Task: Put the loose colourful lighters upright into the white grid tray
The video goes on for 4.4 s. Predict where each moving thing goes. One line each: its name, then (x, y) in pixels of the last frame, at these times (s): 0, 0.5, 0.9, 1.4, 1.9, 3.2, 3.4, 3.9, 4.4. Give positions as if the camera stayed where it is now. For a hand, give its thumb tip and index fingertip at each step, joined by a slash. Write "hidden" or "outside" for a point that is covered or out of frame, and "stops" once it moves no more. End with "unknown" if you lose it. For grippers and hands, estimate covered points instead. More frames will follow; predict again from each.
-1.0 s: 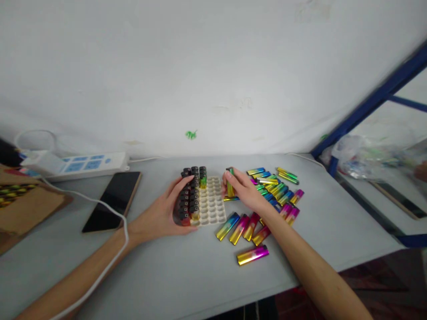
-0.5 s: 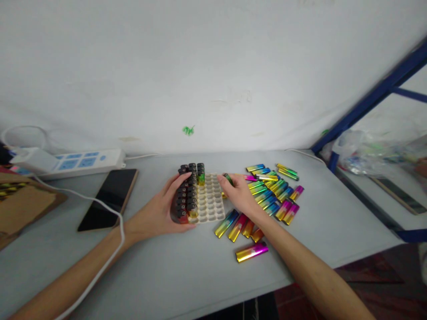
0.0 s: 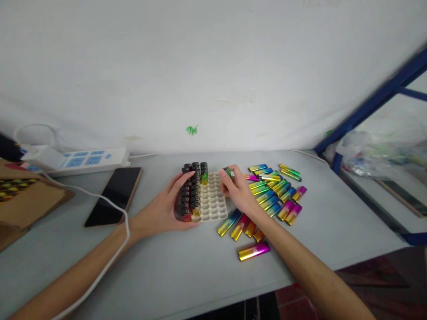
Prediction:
green and gold lighter: (228, 175) (212, 178) (206, 180) stops
green and gold lighter: hidden hidden hidden hidden (261, 184) (235, 185) (231, 183) (235, 183) (231, 182)
right hand: (218, 172)/(219, 179) (210, 176)/(214, 185) (202, 183)/(207, 184) (201, 187)/(206, 185) (253, 183)/(252, 183) (224, 174)/(233, 186) (223, 172)/(221, 184) (229, 170)/(235, 190) (227, 164)/(221, 185)

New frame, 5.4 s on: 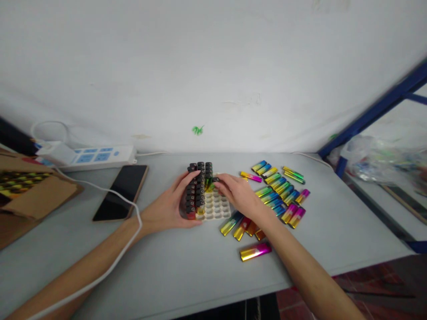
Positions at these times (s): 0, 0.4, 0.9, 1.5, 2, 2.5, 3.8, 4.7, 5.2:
green and gold lighter: hidden hidden hidden (272, 182) (240, 180) (236, 179) (213, 187) (209, 188) (209, 188)
right hand: (213, 183)/(210, 185) (207, 185)/(210, 187) (252, 179)/(251, 181) (258, 185)/(258, 181) (239, 171)/(237, 177) (226, 174)/(234, 189) (213, 189)/(214, 195) (264, 176)/(262, 179) (289, 217)/(289, 211)

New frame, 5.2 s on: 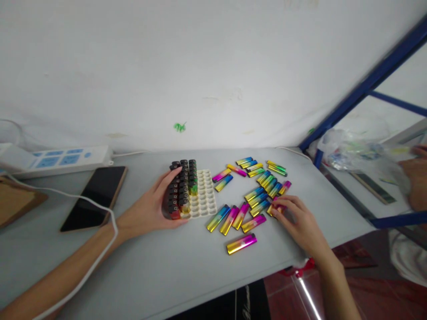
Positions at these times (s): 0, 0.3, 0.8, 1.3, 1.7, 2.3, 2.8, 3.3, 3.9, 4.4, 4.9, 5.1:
green and gold lighter: (266, 181) (266, 181) (267, 180) (264, 171) (212, 180) (214, 186) (210, 181) (196, 191) (194, 194) stops
green and gold lighter: (263, 177) (263, 177) (263, 177) (263, 177) (263, 177) (263, 177) (263, 177) (263, 177) (263, 177) (263, 177) (257, 169) (252, 167)
right hand: (273, 209)/(273, 204) (285, 195)/(282, 194) (258, 182)/(265, 173) (259, 167)/(261, 155) (205, 173)/(202, 177) (201, 183)/(213, 198) (202, 176)/(208, 190) (194, 190)/(205, 199) (190, 198)/(196, 199) (256, 161)/(260, 165) (248, 169)/(252, 160) (245, 166)/(251, 151)

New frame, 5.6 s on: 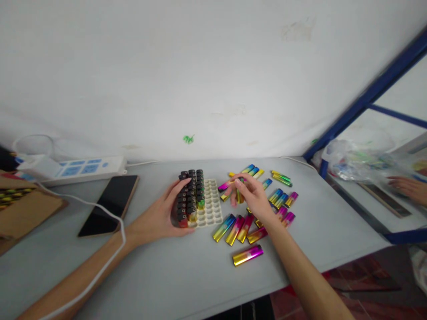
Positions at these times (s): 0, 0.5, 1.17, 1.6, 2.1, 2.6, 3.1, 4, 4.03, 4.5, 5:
green and gold lighter: (240, 190) (238, 186) (213, 199) (206, 205) (201, 203) (203, 207) (200, 203) stops
blue and gold lighter: (248, 169) (248, 169) (248, 169) (248, 169) (248, 169) (248, 169) (248, 168) (243, 168) (242, 168) (228, 185) (226, 184)
right hand: (234, 180)/(230, 183) (230, 181)/(233, 198) (208, 201)/(213, 203) (203, 208)/(206, 209) (197, 208)/(205, 208) (195, 215)/(208, 212) (245, 164)/(252, 164) (237, 167)/(234, 165) (236, 167)/(233, 166) (223, 168)/(227, 192) (222, 167)/(219, 189)

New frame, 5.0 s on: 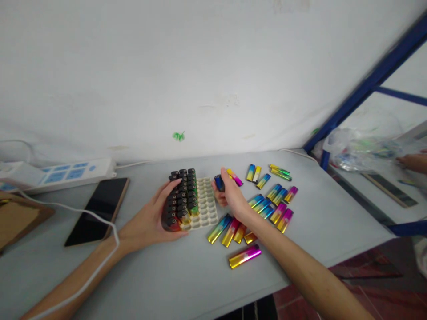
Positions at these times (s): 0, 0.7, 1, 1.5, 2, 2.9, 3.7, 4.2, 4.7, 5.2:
blue and gold lighter: (220, 184) (204, 172) (201, 173) (198, 175) (196, 172) stops
blue and gold lighter: (225, 190) (225, 190) (225, 190) (225, 190) (225, 190) (225, 176) (226, 183) (221, 179) (207, 178) (200, 178)
right hand: (216, 165)/(213, 189) (198, 169)/(202, 168) (197, 173)/(198, 169) (202, 178)/(197, 171) (234, 175)/(231, 175) (223, 171)/(223, 167) (222, 170)/(228, 190) (214, 172)/(212, 171) (206, 176)/(207, 177) (197, 178)/(198, 176)

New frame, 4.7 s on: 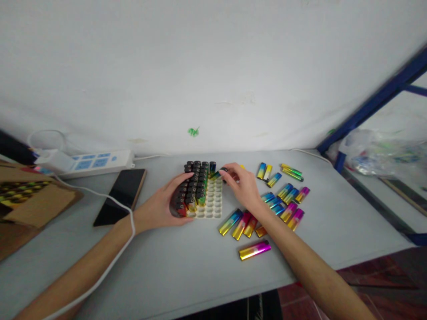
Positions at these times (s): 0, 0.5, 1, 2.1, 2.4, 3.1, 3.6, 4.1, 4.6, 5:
blue and gold lighter: (230, 222) (230, 222) (230, 222) (227, 184) (226, 177) (231, 178) (224, 175) (213, 175) stops
right hand: (219, 171)/(219, 172) (209, 173)/(210, 171) (215, 176)/(215, 178) (224, 189)/(225, 183) (223, 171)/(222, 176) (221, 174)/(231, 188) (218, 172)/(219, 179) (210, 177)/(215, 180) (214, 181)/(218, 180) (273, 162)/(271, 163)

